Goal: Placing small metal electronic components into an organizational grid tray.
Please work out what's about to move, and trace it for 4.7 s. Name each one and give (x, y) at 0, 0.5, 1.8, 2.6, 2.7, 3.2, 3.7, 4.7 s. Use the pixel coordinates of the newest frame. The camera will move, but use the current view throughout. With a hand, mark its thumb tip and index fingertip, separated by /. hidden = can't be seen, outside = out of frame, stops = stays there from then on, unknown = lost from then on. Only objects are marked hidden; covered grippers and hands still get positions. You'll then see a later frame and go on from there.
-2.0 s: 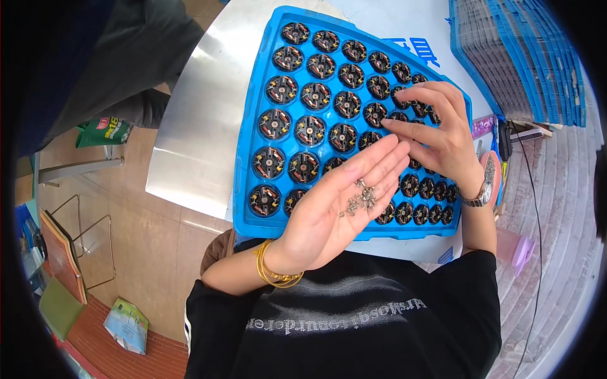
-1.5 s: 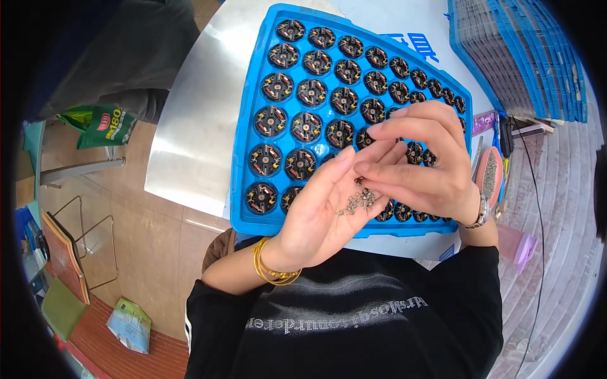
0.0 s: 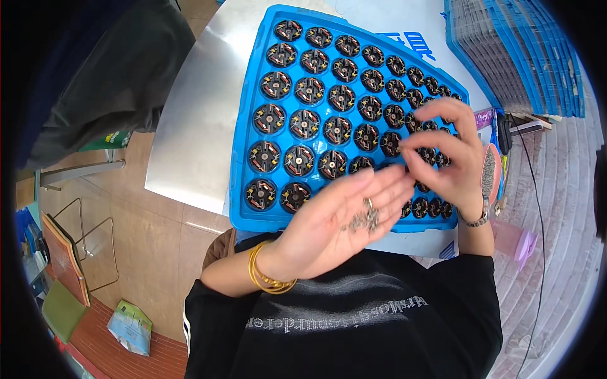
handful of small metal parts: (364, 221) (355, 265) (359, 224) (353, 236) (352, 238) (348, 245) (361, 227) hidden
left hand: (360, 164)/(406, 170) (360, 209)/(400, 243) (334, 157)/(398, 168) unknown
right hand: (408, 151)/(411, 144) (390, 151)/(384, 144) (405, 195)/(411, 182) (404, 159)/(404, 154) (398, 160)/(403, 156) (400, 172)/(392, 162) (383, 224)/(383, 215) (397, 188)/(399, 183)

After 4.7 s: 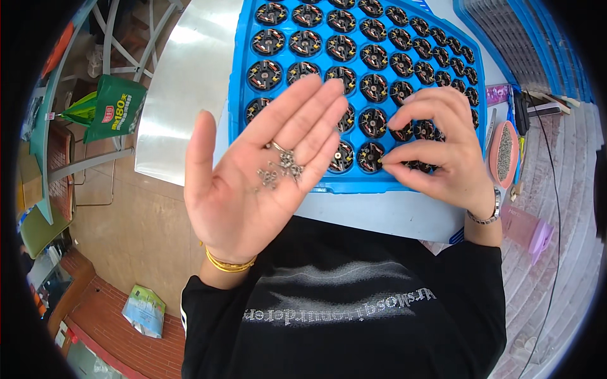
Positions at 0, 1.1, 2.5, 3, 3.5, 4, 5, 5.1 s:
handful of small metal parts: hidden (371, 192) (237, 159) (239, 170) (268, 176) (340, 160) (341, 164) (340, 170)
right hand: (400, 163)/(401, 157) (412, 172)/(414, 162) (383, 161)/(378, 153) (369, 168)/(369, 166) (369, 164)/(353, 143) (361, 137)/(363, 128) (387, 123)/(391, 114) (391, 134)/(396, 122)

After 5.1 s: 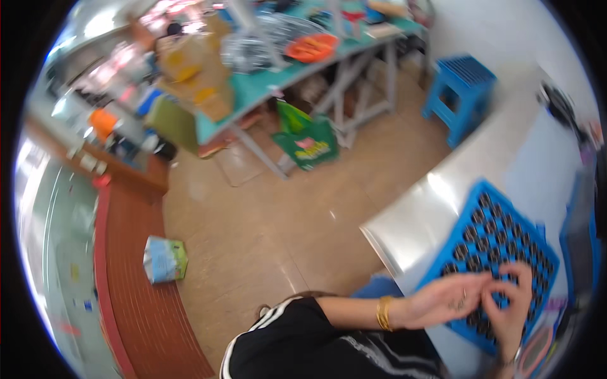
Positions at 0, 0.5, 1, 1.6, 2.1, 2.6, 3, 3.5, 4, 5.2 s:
handful of small metal parts: (457, 303) (456, 292) (454, 291) (452, 290) (452, 288) (450, 294) (448, 277) (449, 279) (442, 289) (450, 296)
left hand: (467, 279)/(490, 275) (466, 259)/(483, 264) unknown
right hand: (487, 297)/(493, 291) (485, 283)/(489, 278) (480, 294)/(483, 292) (479, 293)/(483, 281) (484, 281)/(489, 277) (487, 286)/(490, 277) (495, 274)/(498, 269) (489, 283)/(489, 274) (454, 290)/(457, 278) (489, 279)/(491, 272)

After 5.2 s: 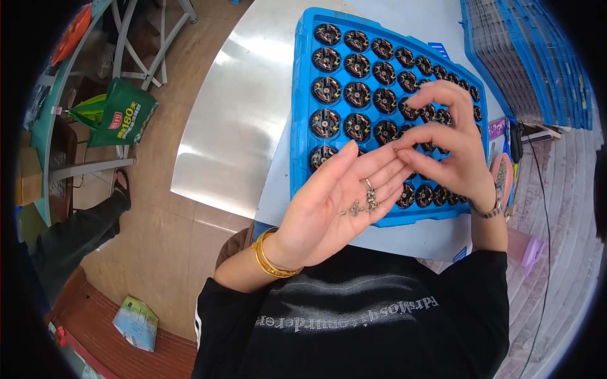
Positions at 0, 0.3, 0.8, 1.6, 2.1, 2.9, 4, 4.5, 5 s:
handful of small metal parts: (363, 204) (360, 193) (354, 188) (355, 193) (360, 196) (355, 182) (359, 192) (357, 193) hidden
left hand: (344, 138)/(404, 145) (335, 130)/(393, 129) (309, 123)/(381, 117) (347, 140)/(390, 125) (364, 160)/(388, 121) (324, 123)/(379, 115) (346, 136)/(393, 134) (340, 136)/(390, 128) unknown
right hand: (410, 149)/(409, 140) (410, 109)/(410, 101) (417, 122)/(414, 112) (382, 176)/(389, 156) (214, 59)/outside (393, 157)/(392, 146) (402, 143)/(408, 135) (407, 86)/(406, 78) (421, 83)/(414, 71)

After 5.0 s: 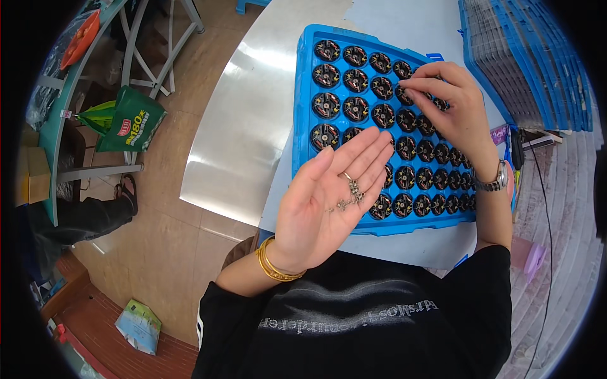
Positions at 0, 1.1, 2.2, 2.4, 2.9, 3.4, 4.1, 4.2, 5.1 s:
handful of small metal parts: hidden (362, 206) (363, 208) (361, 205) (354, 198) (346, 199) (354, 192) stops
right hand: (415, 94)/(408, 82) (394, 161)/(398, 150) (400, 130)/(403, 123) (406, 69)/(406, 62) (406, 69)/(398, 62) (366, 200)/(356, 183) (388, 149)/(388, 137) (391, 148)/(391, 138) (394, 160)/(395, 151)

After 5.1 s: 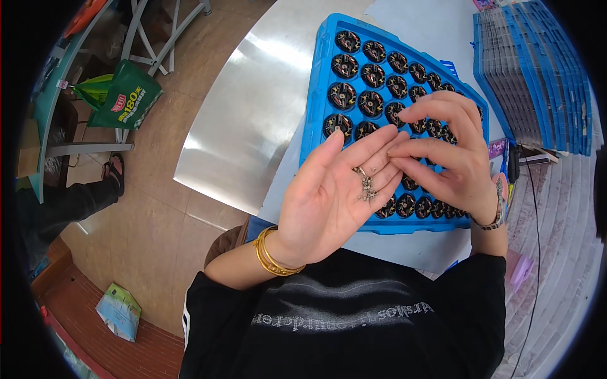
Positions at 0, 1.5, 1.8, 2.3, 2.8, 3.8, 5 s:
left hand: (331, 125)/(394, 129) (318, 123)/(386, 121) (324, 125)/(388, 123) unknown
right hand: (404, 160)/(407, 151) (394, 159)/(393, 151) (406, 81)/(402, 72) (400, 88)/(392, 79) (391, 156)/(386, 146) (403, 151)/(405, 143) (405, 150)/(405, 144)

